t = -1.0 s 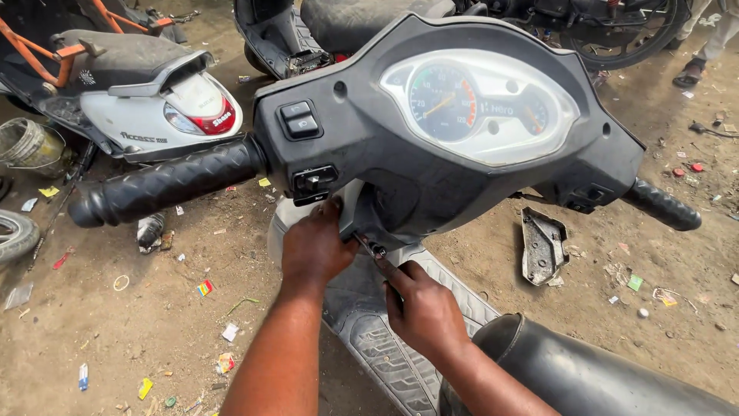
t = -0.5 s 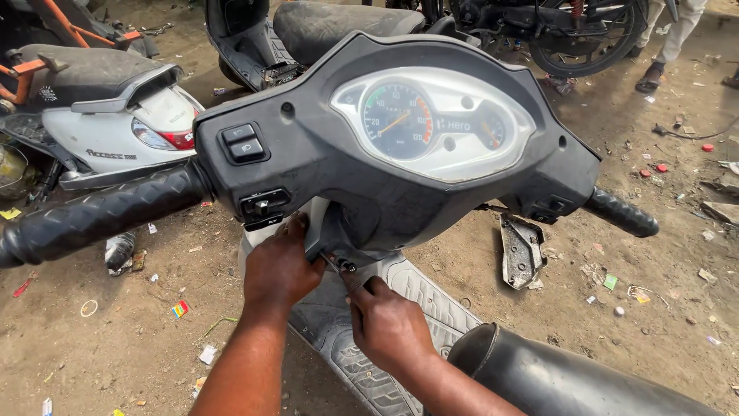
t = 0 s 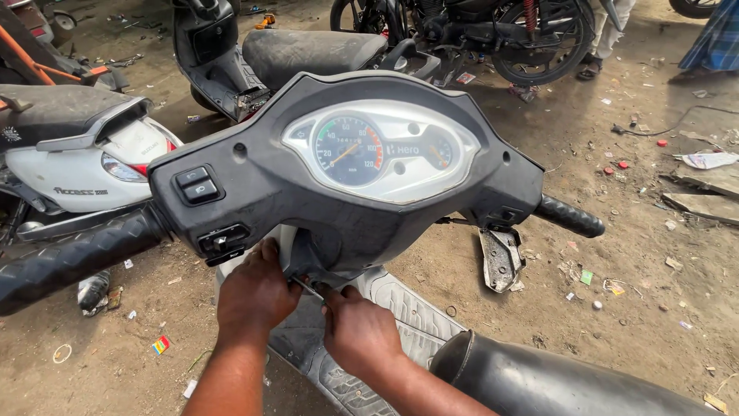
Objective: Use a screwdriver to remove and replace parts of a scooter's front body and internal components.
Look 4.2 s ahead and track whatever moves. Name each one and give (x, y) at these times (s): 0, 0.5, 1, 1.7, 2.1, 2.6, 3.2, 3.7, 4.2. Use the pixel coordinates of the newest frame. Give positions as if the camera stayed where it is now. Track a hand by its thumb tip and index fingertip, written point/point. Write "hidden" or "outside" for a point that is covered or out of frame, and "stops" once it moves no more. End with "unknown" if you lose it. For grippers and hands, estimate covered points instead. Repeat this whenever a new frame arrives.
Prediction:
green-handled screwdriver: (321, 298) (327, 303) (320, 293) (313, 287) (341, 301) (312, 291) (321, 292) (316, 287) (317, 285)
left hand: (304, 274)/(268, 234) (305, 274)/(267, 233) (298, 269)/(262, 243) (298, 269)/(272, 244) (298, 269)/(275, 248) (290, 268)/(271, 244) (297, 269)/(276, 244) stops
right hand: (325, 310)/(325, 291) (332, 298)/(316, 302) (331, 294)/(334, 293) (319, 299)/(314, 280) (326, 280)/(314, 285) (326, 293)/(304, 263) (332, 307)/(308, 269) (335, 318)/(309, 269) (334, 308)/(306, 270)

